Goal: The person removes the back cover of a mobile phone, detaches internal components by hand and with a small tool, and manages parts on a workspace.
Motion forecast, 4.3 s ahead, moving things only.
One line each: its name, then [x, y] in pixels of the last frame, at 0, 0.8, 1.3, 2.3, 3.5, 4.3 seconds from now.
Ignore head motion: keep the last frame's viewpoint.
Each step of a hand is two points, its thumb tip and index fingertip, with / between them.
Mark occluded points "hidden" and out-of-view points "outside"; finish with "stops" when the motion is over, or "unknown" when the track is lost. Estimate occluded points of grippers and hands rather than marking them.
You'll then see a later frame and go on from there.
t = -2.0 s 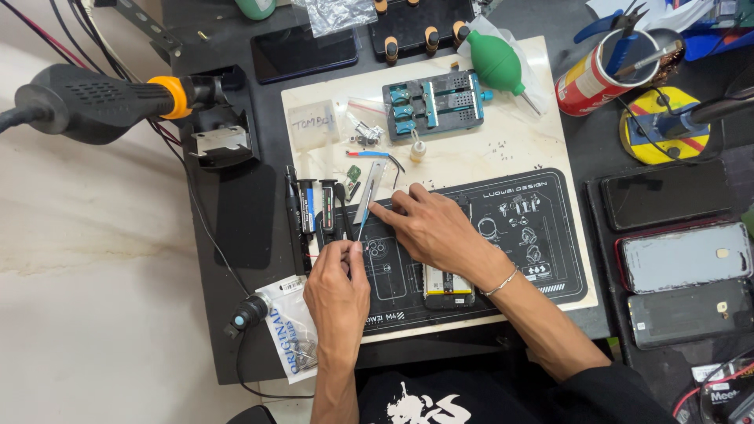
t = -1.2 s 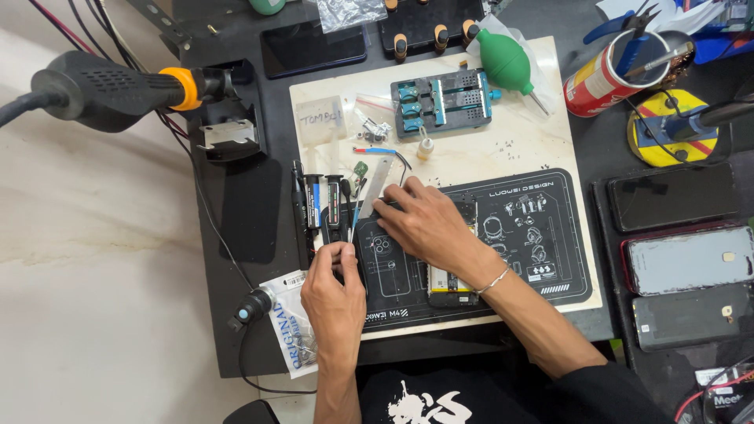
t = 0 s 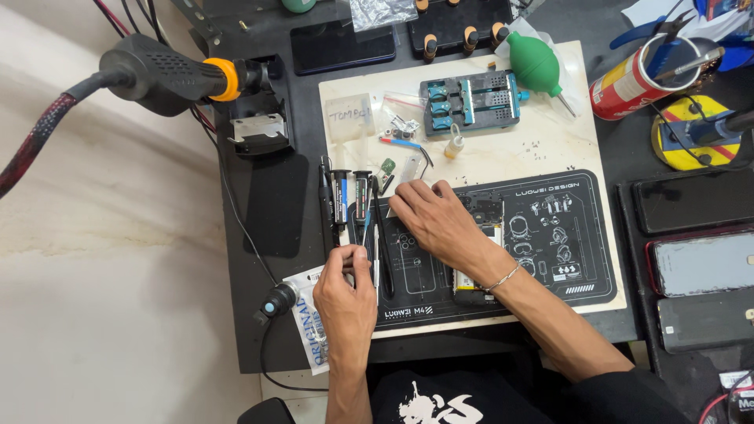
precision screwdriver with blue-taped shaft: [363, 236] [361, 237] [369, 237] [382, 236] [379, 235] [363, 239]
flat silver metal blade: [406, 177] [405, 183] [396, 184] [389, 184] stops
left hand: [361, 251]/[361, 254] [360, 252]/[358, 257] [365, 252]/[362, 256] [380, 252]/[374, 254] [367, 247]/[371, 256] [352, 254]/[356, 257]
right hand: [409, 216]/[401, 203] [409, 226]/[409, 214] [397, 223]/[393, 212] [424, 241]/[400, 226] [421, 244]/[396, 220] [383, 223]/[383, 215]

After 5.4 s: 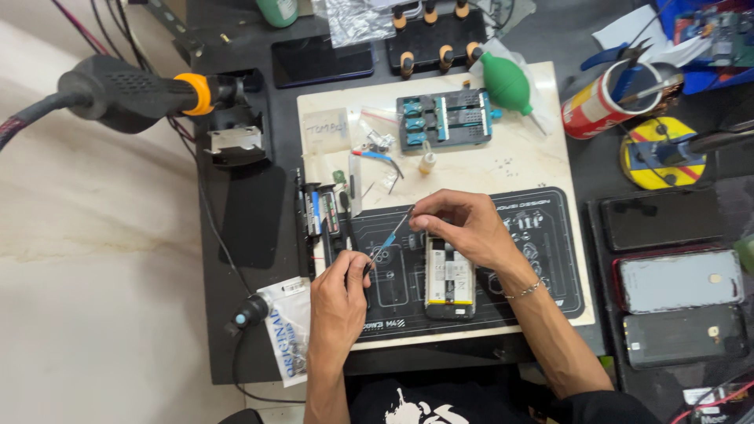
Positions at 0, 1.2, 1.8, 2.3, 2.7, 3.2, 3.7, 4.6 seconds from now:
precision screwdriver with blue-taped shaft: [379, 251] [402, 197] [389, 192] [375, 179] [383, 146] [392, 119] [386, 109] [368, 138]
grey and teal circuit board holder: [444, 119] [444, 119] [444, 119] [444, 119] [443, 118] [445, 120] [440, 107] [439, 98]
green rubber air blower: [507, 85] [507, 85] [507, 85] [507, 85] [507, 85] [507, 85] [511, 82] [517, 68]
left hand: [361, 256]/[368, 265] [383, 192]/[385, 200] [372, 188]/[372, 195] [372, 182]/[373, 187] [390, 152]/[394, 149] [395, 128]/[399, 123] [391, 116]/[394, 112] [383, 154]/[386, 148]
right hand: [417, 222]/[413, 212] [469, 182]/[468, 177] [442, 145]/[445, 141] [474, 139]/[490, 112] [485, 132]/[498, 104] [484, 133]/[494, 99] [480, 121]/[490, 89] [426, 162]/[426, 144]

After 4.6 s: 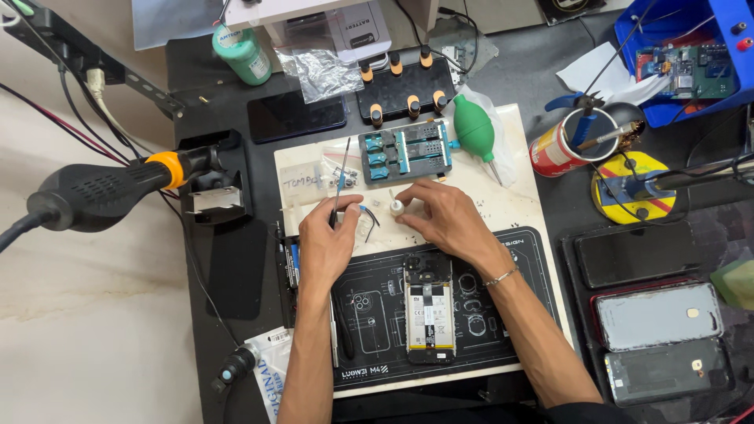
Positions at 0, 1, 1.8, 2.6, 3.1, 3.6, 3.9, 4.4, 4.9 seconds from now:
precision screwdriver with blue-taped shaft: [338, 194] [326, 200] [375, 213] [365, 267] [366, 263] [366, 256] [360, 273] [369, 287] [384, 281]
small bottle with white cap: [397, 207] [365, 191] stops
left hand: [353, 210]/[357, 202] [346, 206]/[350, 202] [383, 220]/[377, 236] [376, 270]/[386, 270] [378, 265]/[392, 266] [359, 276]/[365, 258] [337, 299]/[343, 271] [358, 299]/[348, 303] [356, 293]/[355, 297]
right hand: [392, 220]/[392, 201] [437, 183]/[449, 163] [503, 175]/[515, 164] [461, 291]/[459, 262] [457, 283]/[459, 254] [444, 277]/[443, 242] [425, 300]/[419, 270] [425, 291]/[431, 271] [423, 291]/[428, 265]

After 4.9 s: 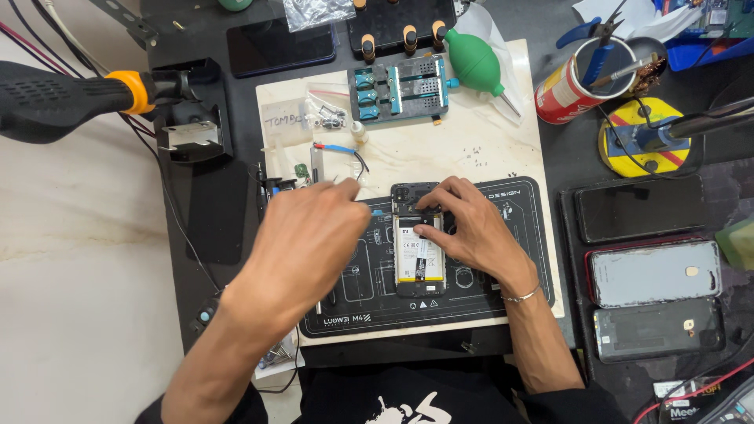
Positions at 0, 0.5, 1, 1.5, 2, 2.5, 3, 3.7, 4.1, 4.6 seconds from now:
opened phone with exposed battery: [418, 240] [421, 245] [423, 244] [422, 243] [426, 245] [430, 254] [430, 255] [422, 247] [425, 250] [418, 246]
left hand: [342, 225]/[341, 229] [399, 227]/[401, 221] [396, 224]/[401, 215] [406, 222]/[412, 201] [394, 214]/[400, 197] [405, 207]/[407, 190] [404, 219]/[407, 201] [393, 214]/[392, 201] [389, 228]/[401, 199] [395, 199]/[395, 186]
right hand: [416, 234]/[421, 207] [425, 235]/[428, 195] [427, 233]/[433, 188] [425, 234]/[431, 188] [423, 231]/[429, 184] [433, 230]/[432, 191] [437, 228]/[434, 186] [437, 288]/[426, 212] [438, 306]/[421, 226] [432, 298]/[417, 216]

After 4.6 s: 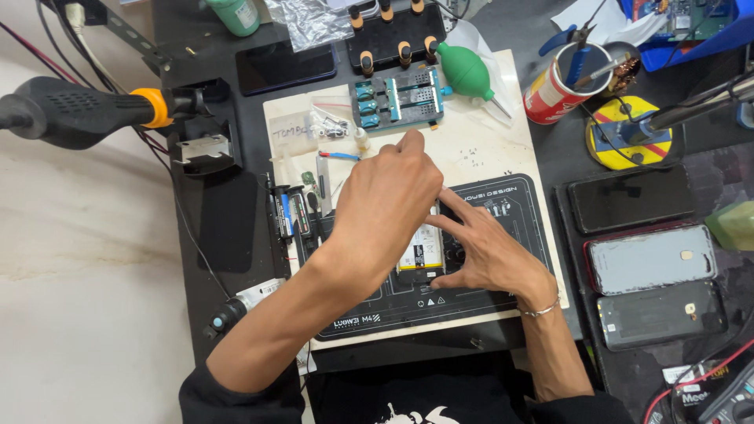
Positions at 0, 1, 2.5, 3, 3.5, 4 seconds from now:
left hand: [398, 193]/[398, 181] [401, 200]/[401, 179] [393, 212]/[424, 174] [405, 178]/[400, 178] [396, 182]/[407, 160] [408, 178]/[415, 159]
right hand: [438, 292]/[419, 213] [417, 241]/[417, 194] [407, 240]/[410, 185] [411, 240]/[408, 190] stops

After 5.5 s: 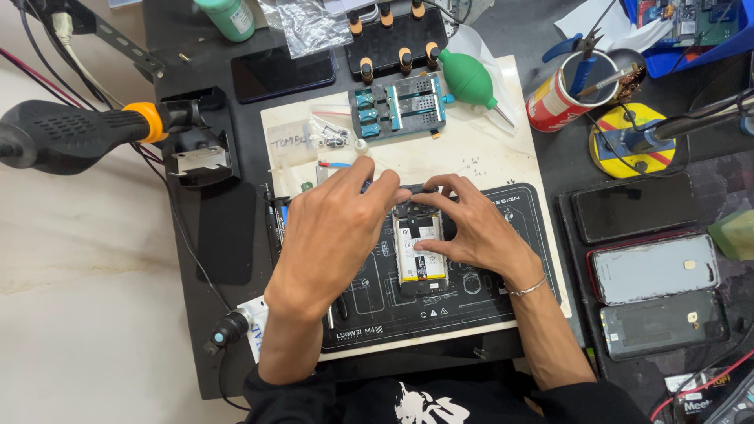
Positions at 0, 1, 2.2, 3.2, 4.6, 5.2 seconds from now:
precision screwdriver with blue-taped shaft: hidden [363, 179] hidden [385, 174] [405, 151] [396, 154]
left hand: [407, 192]/[383, 189] [394, 199]/[372, 192] [393, 194]/[374, 187] [359, 177]/[364, 160] [379, 154]/[385, 143] [371, 157]/[375, 147]
right hand: [418, 252]/[414, 199] [418, 251]/[412, 209] [415, 248]/[408, 214] [463, 194]/[468, 162] [450, 193]/[452, 159] [447, 188]/[445, 152]

